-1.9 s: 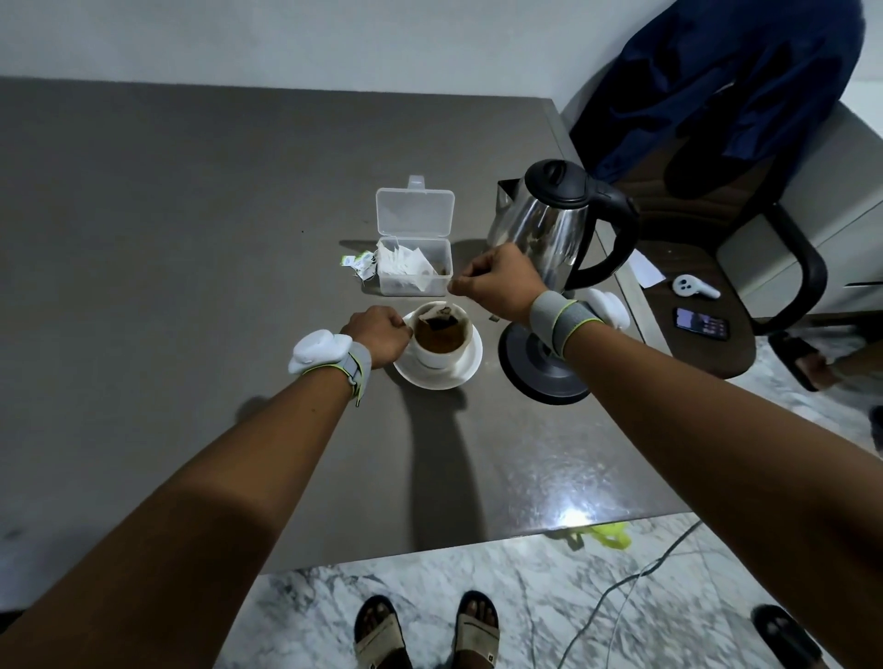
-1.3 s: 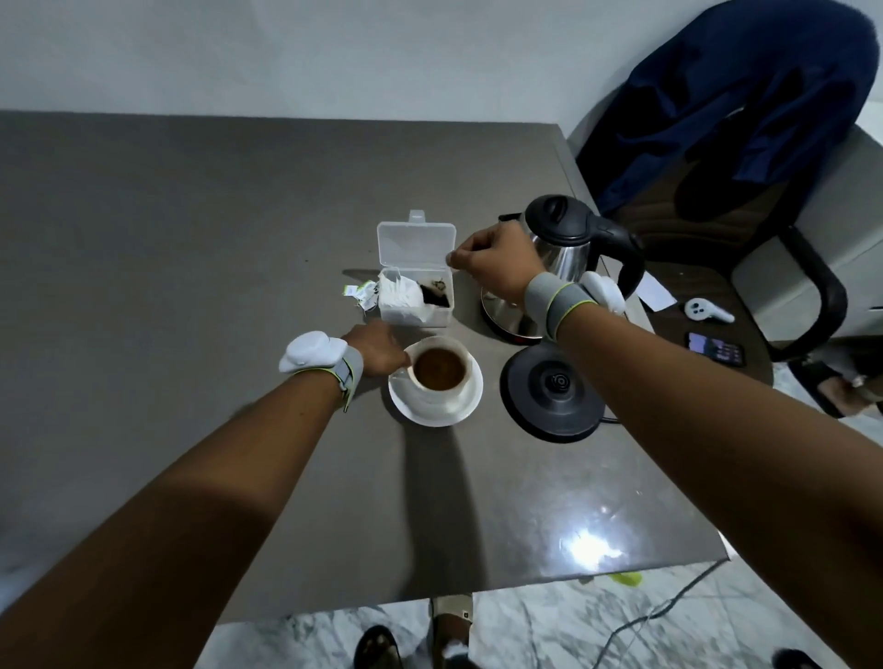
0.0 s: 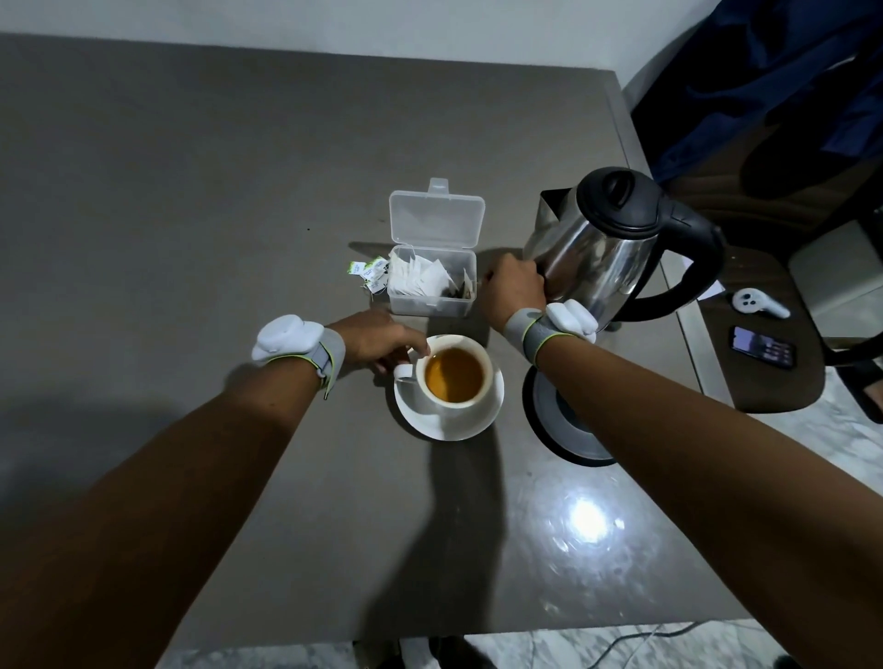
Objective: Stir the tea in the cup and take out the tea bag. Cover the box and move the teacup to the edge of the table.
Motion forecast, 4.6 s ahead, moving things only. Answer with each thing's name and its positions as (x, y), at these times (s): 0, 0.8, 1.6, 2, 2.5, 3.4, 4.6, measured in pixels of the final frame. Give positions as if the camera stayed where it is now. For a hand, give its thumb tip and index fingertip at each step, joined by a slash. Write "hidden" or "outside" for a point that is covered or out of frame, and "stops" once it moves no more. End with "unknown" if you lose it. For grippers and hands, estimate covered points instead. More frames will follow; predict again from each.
left hand: (429, 351)/(414, 361) (425, 365)/(407, 376) (402, 223)/(398, 205) (411, 208)/(404, 194) (410, 272)/(409, 263) (431, 307)/(420, 278) (428, 305)/(414, 276)
right hand: (499, 277)/(502, 278) (489, 292)/(503, 294) (479, 206)/(485, 187) (474, 203)/(472, 201) (465, 264)/(467, 262) (447, 304)/(457, 281) (446, 303)/(457, 275)

